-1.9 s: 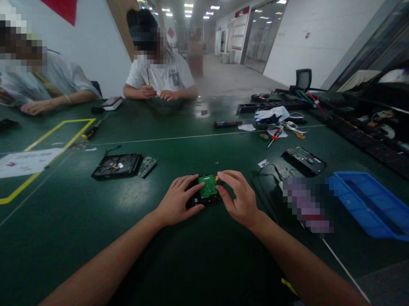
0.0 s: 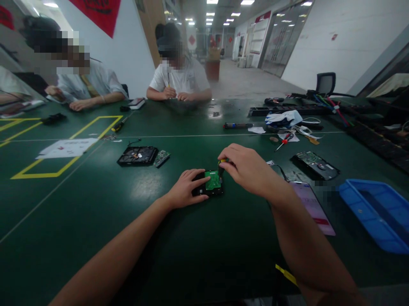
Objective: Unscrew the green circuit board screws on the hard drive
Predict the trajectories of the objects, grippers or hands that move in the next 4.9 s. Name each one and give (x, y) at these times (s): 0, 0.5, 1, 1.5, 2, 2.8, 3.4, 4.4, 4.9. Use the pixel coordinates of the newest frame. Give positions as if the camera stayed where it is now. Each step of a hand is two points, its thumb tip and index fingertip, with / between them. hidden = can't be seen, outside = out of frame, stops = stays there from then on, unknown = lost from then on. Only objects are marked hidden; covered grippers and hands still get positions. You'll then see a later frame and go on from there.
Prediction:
black and yellow screwdriver: (222, 164) (224, 166) (222, 163) (227, 166) (230, 165) (227, 168) (226, 170) (234, 167) (296, 163)
right hand: (223, 163)/(220, 164) (225, 164)/(221, 165) (224, 164)/(219, 161) (222, 173)/(225, 161) (226, 174)/(232, 155) (227, 174)/(226, 160) (225, 177)/(224, 162) (229, 174)/(235, 157) (281, 165)/(288, 150)

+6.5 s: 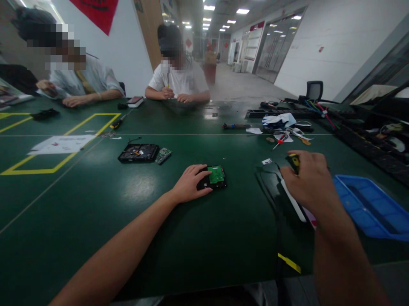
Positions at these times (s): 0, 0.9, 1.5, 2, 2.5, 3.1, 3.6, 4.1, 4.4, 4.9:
black and yellow screwdriver: (294, 162) (241, 160) (240, 160) (239, 160) (234, 162) (225, 160) (223, 153) (227, 149) (228, 149) (229, 156)
right hand: (284, 164)/(289, 151) (236, 165)/(244, 150) (235, 166)/(241, 151) (235, 167)/(241, 151) (235, 168)/(234, 152) (227, 163)/(221, 153) (220, 158)/(214, 151) (224, 150)/(219, 147) (225, 152)/(222, 148) (226, 149)/(225, 153)

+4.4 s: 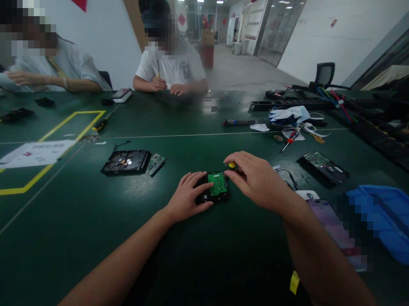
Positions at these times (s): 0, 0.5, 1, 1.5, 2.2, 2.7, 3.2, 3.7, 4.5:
black and yellow screwdriver: (232, 167) (233, 176) (232, 176) (233, 175) (233, 175) (236, 177) (234, 177) (239, 177) (234, 175)
right hand: (229, 171)/(223, 164) (229, 169)/(228, 171) (232, 173)/(228, 170) (238, 171)/(226, 167) (237, 173)/(228, 168) (233, 173)/(236, 175) (238, 176)/(228, 172) (233, 174)/(233, 172) (236, 174)/(227, 168)

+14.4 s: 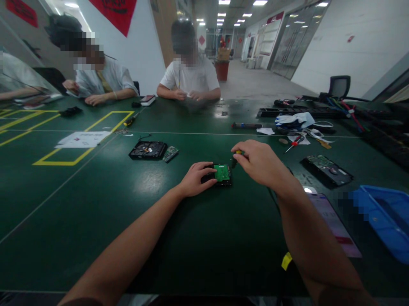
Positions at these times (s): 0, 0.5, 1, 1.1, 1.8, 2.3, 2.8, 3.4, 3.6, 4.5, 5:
right hand: (235, 154)/(232, 155) (235, 156)/(228, 152) (233, 158)/(226, 155) (234, 159)/(227, 158) (231, 158)/(235, 158) (235, 152)/(233, 154) (234, 152)/(232, 154) (233, 151)/(230, 152) (233, 151)/(231, 152) (233, 151)/(230, 152) (225, 151)/(225, 146)

